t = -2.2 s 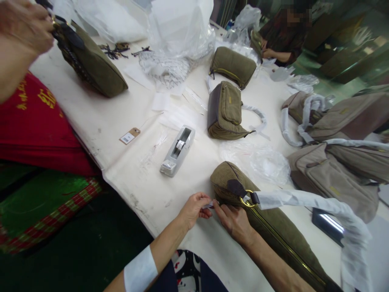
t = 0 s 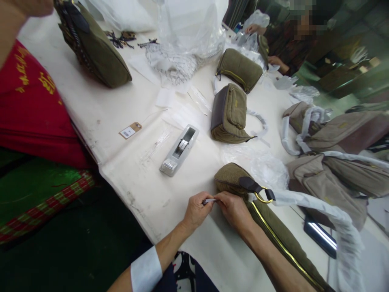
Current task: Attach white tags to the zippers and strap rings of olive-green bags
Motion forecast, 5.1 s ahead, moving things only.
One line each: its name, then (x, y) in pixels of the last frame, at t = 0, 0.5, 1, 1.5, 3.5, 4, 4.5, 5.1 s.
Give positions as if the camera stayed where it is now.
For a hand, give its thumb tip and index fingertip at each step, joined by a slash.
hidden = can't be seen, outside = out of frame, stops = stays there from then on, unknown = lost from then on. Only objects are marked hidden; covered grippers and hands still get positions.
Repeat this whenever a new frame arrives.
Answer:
olive-green bag with white-wrapped strap: (267, 227) (267, 226) (271, 226) (274, 228) (247, 195) (249, 194) (271, 213) (270, 214)
small white tag: (209, 200) (209, 198) (212, 203) (218, 207) hidden (226, 201) (222, 198) (218, 199)
left hand: (213, 201)/(215, 203) (210, 200)/(213, 198) (214, 205)/(216, 204) (216, 204)/(217, 203) (219, 192)/(219, 202) (231, 200)/(227, 204) (229, 199)/(226, 203) (224, 198)/(226, 202)
right hand: (219, 200)/(214, 203) (219, 200)/(213, 203) (224, 212)/(215, 208) (230, 215)/(219, 207) (174, 161)/(177, 162) (165, 170)/(171, 175) (215, 205)/(216, 212) (225, 197)/(223, 202)

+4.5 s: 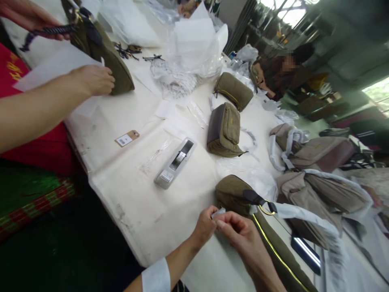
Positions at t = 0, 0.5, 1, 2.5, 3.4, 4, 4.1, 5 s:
olive-green bag with white-wrapped strap: (264, 229) (263, 230) (262, 228) (266, 251) (280, 253) (278, 244) stops
small white tag: (218, 213) (213, 214) (212, 213) (213, 213) (210, 214) (214, 213) (218, 210) (214, 213)
left hand: (223, 214)/(221, 218) (219, 213)/(220, 217) (217, 212)/(217, 207) (217, 216)/(213, 218) (212, 207)/(217, 217) (217, 204)/(218, 212) (222, 208)/(220, 214) (220, 216)/(217, 216)
right hand: (213, 221)/(214, 228) (220, 212)/(218, 217) (221, 212)/(215, 212) (217, 216)/(214, 222) (244, 222)/(238, 220) (245, 220)/(240, 219) (245, 220)/(240, 219) (249, 222)/(245, 226)

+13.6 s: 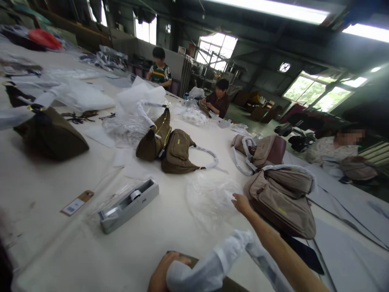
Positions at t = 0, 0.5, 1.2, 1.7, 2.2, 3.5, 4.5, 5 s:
olive-green bag with white-wrapped strap: (204, 277) (212, 280) outside outside outside outside outside outside
small white tag: (232, 197) (222, 217) (187, 291) outside outside outside outside outside
left hand: (187, 280)/(189, 269) (194, 260)/(196, 254) (186, 258)/(181, 238) (193, 285)/(199, 288) (190, 288)/(196, 281) outside (192, 286)/(201, 266) (188, 286)/(196, 277)

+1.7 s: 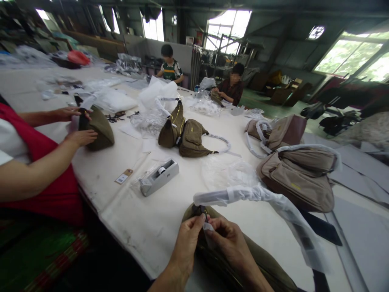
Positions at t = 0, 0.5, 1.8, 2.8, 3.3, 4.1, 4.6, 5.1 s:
olive-green bag with white-wrapped strap: (243, 258) (248, 261) (227, 255) (241, 263) (234, 257) (230, 254) (230, 255) (227, 253)
small white tag: (208, 228) (210, 249) (212, 229) (217, 234) (217, 229) (216, 230) (215, 231) (213, 228)
left hand: (206, 214)/(211, 219) (204, 217)/(209, 216) (197, 220)/(206, 221) (206, 215)/(212, 205) (203, 218)/(208, 213) (201, 218)/(207, 212) (200, 219)/(207, 214) (199, 222)/(206, 215)
right hand: (206, 230)/(209, 237) (208, 243)/(214, 252) (210, 223)/(209, 231) (212, 229)/(216, 237) (214, 224)/(216, 232) (214, 226)/(214, 234) (213, 226)/(215, 234) (210, 223)/(210, 232)

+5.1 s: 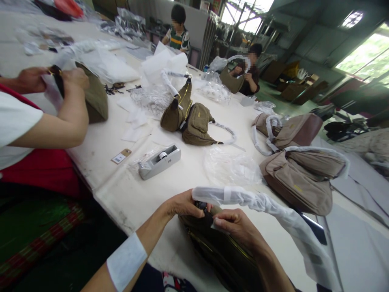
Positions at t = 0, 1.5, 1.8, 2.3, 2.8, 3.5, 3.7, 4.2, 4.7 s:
olive-green bag with white-wrapped strap: (231, 253) (227, 242) (224, 237) (218, 240) (208, 223) (208, 223) (209, 223) stops
small white tag: (217, 225) (220, 201) (210, 196) (197, 210) (189, 184) (199, 188) (201, 188) (209, 191) (203, 190)
left hand: (202, 217)/(210, 210) (220, 186)/(223, 188) (212, 199)/(215, 204) (200, 201)/(201, 207) (194, 179)/(192, 182) (203, 188)/(203, 188) (204, 186)/(204, 187) (211, 182)/(207, 187) (207, 182)/(203, 186)
right hand: (215, 220)/(213, 227) (219, 191)/(218, 193) (210, 184)/(208, 190) (242, 239)/(217, 224) (195, 151)/(193, 160) (213, 181)/(212, 180) (210, 189)/(210, 188) (213, 183)/(211, 184) (211, 185)/(211, 181)

